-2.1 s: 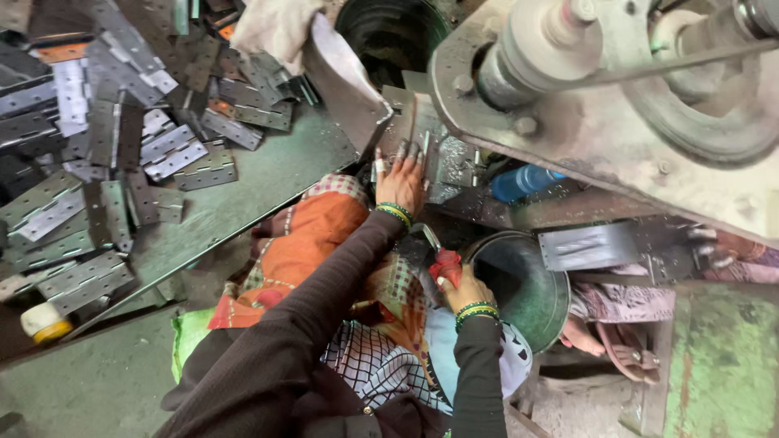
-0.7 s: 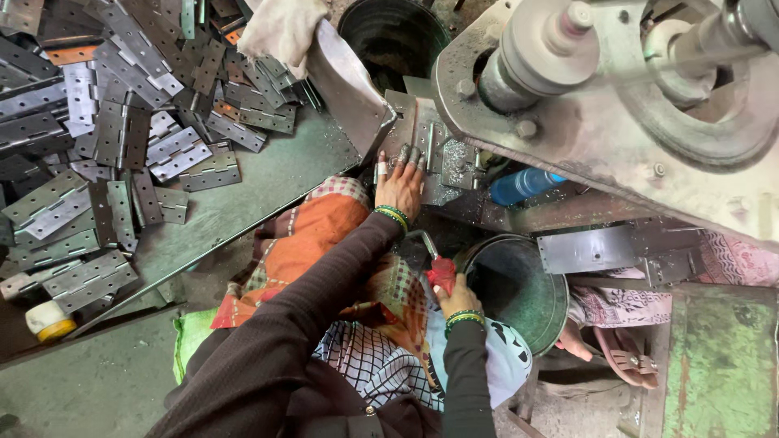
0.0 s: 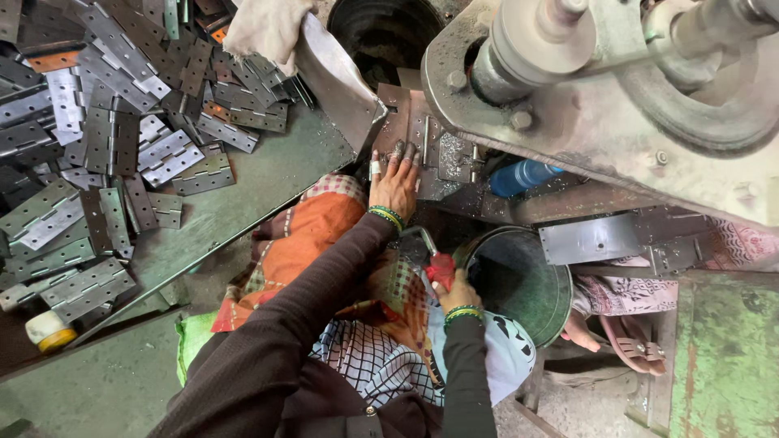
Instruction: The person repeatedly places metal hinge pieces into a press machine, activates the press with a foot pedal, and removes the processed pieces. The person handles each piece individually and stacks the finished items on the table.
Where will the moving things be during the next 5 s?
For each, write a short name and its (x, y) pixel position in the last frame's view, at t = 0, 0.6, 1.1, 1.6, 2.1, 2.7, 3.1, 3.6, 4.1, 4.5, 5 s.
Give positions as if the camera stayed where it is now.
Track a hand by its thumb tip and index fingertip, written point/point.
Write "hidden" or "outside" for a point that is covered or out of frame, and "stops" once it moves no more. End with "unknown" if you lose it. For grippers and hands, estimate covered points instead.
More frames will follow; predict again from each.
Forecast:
steel hinge: (419, 141) (418, 141) (420, 142) (420, 143) (419, 143) (417, 145) (415, 147) (414, 139) (416, 136) (415, 133) (396, 146)
left hand: (416, 180)/(418, 150) (416, 181)/(418, 150) (414, 185)/(416, 155) (415, 188)/(416, 161) (411, 188)/(415, 160) (413, 189)/(414, 169) (415, 190)/(414, 169) (417, 175)/(415, 155) (423, 166)/(417, 146) (421, 168)/(419, 149) (420, 168)/(420, 138)

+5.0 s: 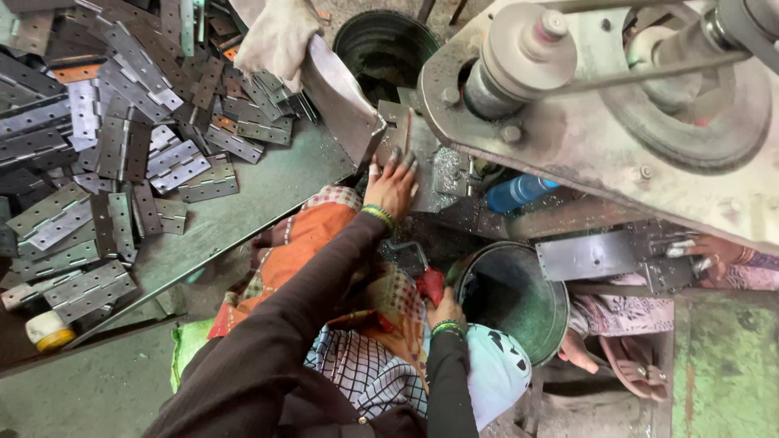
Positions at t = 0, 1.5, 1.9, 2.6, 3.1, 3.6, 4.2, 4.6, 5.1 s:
left hand: (418, 183)/(419, 154) (298, 179)/(289, 173) (304, 183)/(290, 173) (297, 179)/(288, 172) (298, 183)/(287, 173) (297, 184)/(288, 174) (298, 183)/(286, 167) (295, 172)/(286, 167) (290, 183)/(284, 165)

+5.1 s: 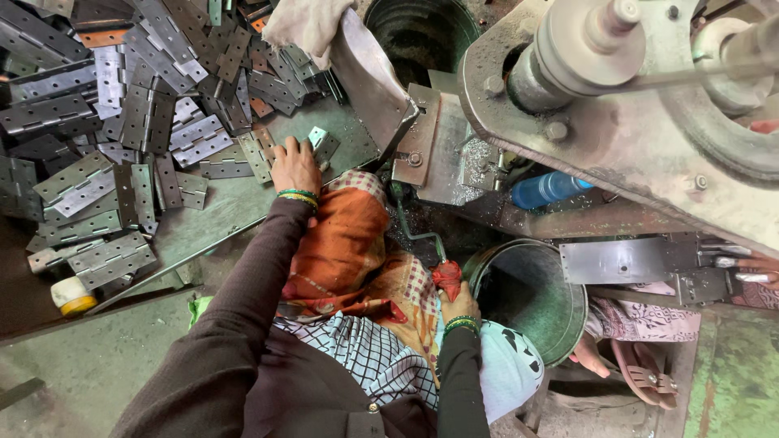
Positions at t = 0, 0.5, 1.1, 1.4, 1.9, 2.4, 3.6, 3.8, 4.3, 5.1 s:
shiny steel hinge: (319, 145) (314, 151) (296, 141) (270, 142) (278, 156) (318, 157) (442, 169) stops
left hand: (311, 163)/(305, 144) (324, 162)/(295, 132) (320, 162)/(308, 127) (295, 164)/(267, 136) (294, 163)/(278, 153) (323, 163)/(316, 147) (448, 192)/(440, 163) (449, 190)/(440, 161) (440, 190)/(443, 164) (433, 191)/(437, 165)

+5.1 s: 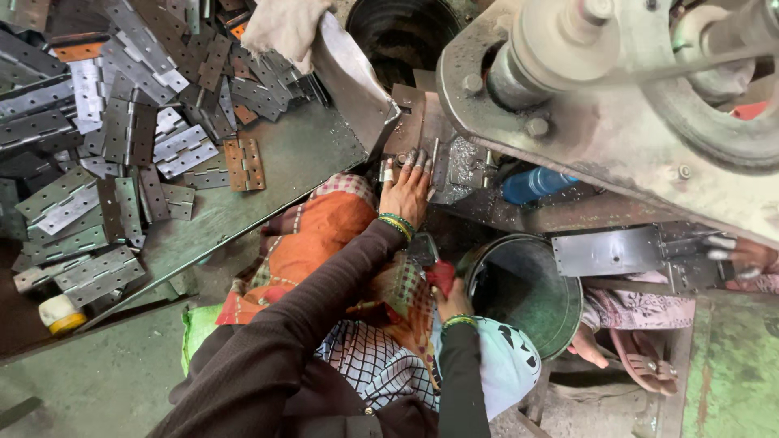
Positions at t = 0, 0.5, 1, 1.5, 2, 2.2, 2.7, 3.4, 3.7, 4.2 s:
shiny steel hinge: (431, 162) (431, 157) (433, 150) (433, 151) (433, 149) (432, 149) (433, 142) (433, 140) stops
left hand: (424, 190)/(426, 163) (429, 184)/(431, 161) (431, 175)/(434, 153) (430, 174)/(435, 155) (426, 177)/(434, 149) (429, 177)/(434, 151) (436, 164)/(436, 140) (428, 163)/(435, 138) stops

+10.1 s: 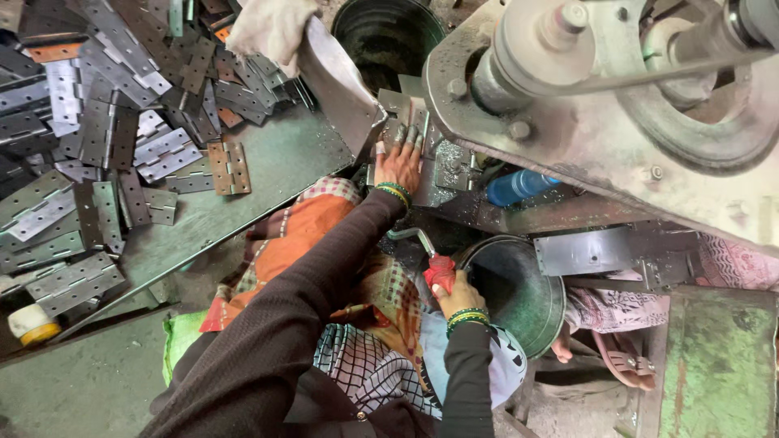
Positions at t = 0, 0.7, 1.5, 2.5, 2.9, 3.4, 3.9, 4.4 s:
dark steel hinge: hidden hidden (437, 186) (411, 170) stops
left hand: (423, 159)/(423, 134) (430, 186)/(419, 143) (425, 181)/(436, 167) (426, 197)/(407, 164) (417, 208)/(416, 179) (420, 194)/(419, 165) (420, 195)/(418, 161) (420, 191)/(414, 160)

